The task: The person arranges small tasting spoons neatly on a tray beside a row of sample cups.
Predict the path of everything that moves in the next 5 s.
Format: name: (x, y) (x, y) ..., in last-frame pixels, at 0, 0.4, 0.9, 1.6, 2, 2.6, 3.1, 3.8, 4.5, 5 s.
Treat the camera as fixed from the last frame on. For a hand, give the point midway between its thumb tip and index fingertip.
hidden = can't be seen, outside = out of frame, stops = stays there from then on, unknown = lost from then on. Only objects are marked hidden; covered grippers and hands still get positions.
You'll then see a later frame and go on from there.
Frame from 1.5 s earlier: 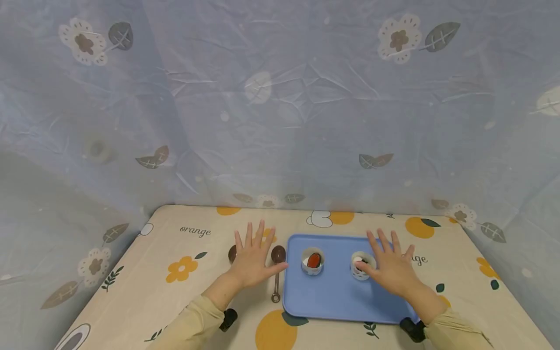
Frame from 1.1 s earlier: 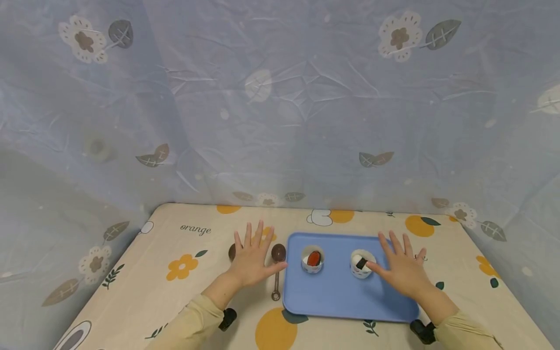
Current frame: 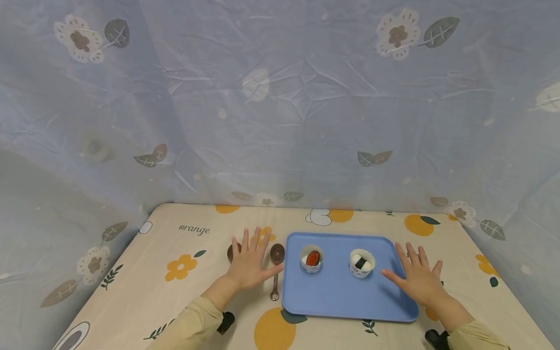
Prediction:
left hand: (267, 245) (265, 248) (264, 249) (261, 254) (263, 257) (268, 266) (270, 266) (267, 262) stops
right hand: (376, 255) (374, 261) (374, 266) stops

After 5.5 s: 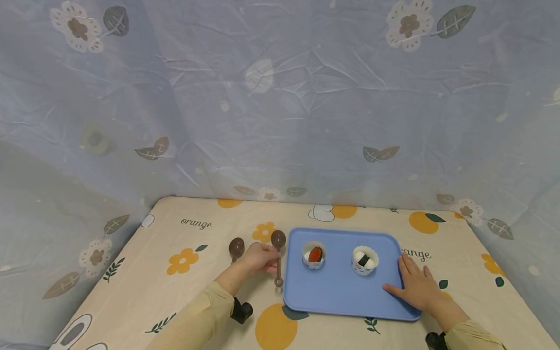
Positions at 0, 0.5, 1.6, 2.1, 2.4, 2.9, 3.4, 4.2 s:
brown plastic spoon: (279, 257) (281, 255) (297, 251) (308, 252) (317, 252) (330, 255) (337, 260) (341, 269)
left hand: (272, 252) (274, 250) (290, 248) (300, 249) (308, 249) (321, 252) (327, 257) (332, 267)

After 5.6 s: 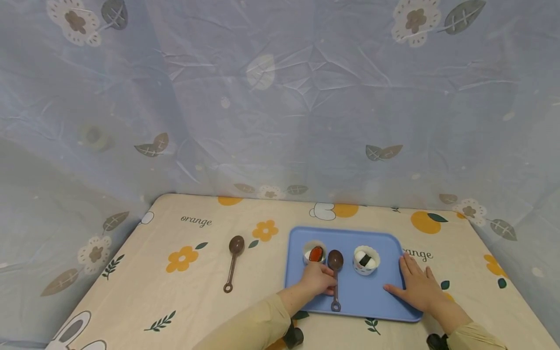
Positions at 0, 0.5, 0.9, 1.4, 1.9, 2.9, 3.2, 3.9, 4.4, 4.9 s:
left hand: (325, 276) (320, 276) (314, 273) (304, 262) (284, 251) (248, 243) (239, 244) (225, 247) (225, 254) (229, 260)

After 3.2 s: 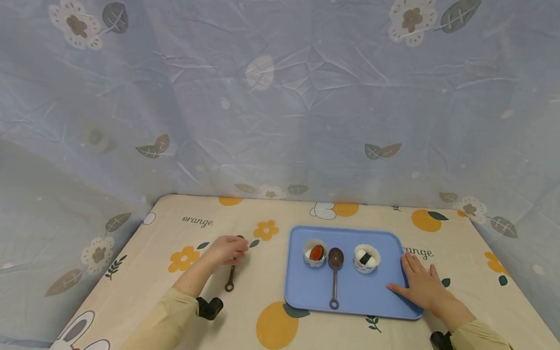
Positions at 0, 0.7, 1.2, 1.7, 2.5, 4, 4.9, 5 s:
brown plastic spoon: (233, 268) (233, 268) (235, 262) (235, 261) (245, 249) (312, 238) (339, 249) (341, 250)
left hand: (240, 243) (226, 246) (226, 254) (230, 259) (241, 245) (307, 234) (332, 242) (334, 244)

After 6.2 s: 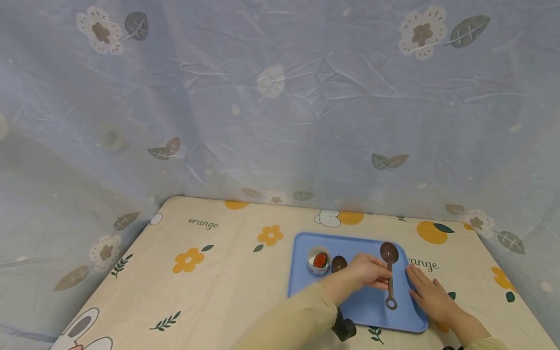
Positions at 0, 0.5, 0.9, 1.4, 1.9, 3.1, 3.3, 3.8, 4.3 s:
brown plastic spoon: (390, 273) (395, 283) (398, 288) (397, 291) (395, 293) (394, 292) (393, 291) stops
left hand: (379, 270) (384, 280) (387, 283) (385, 287) (384, 288) (381, 288) (381, 287) (374, 290) (375, 284)

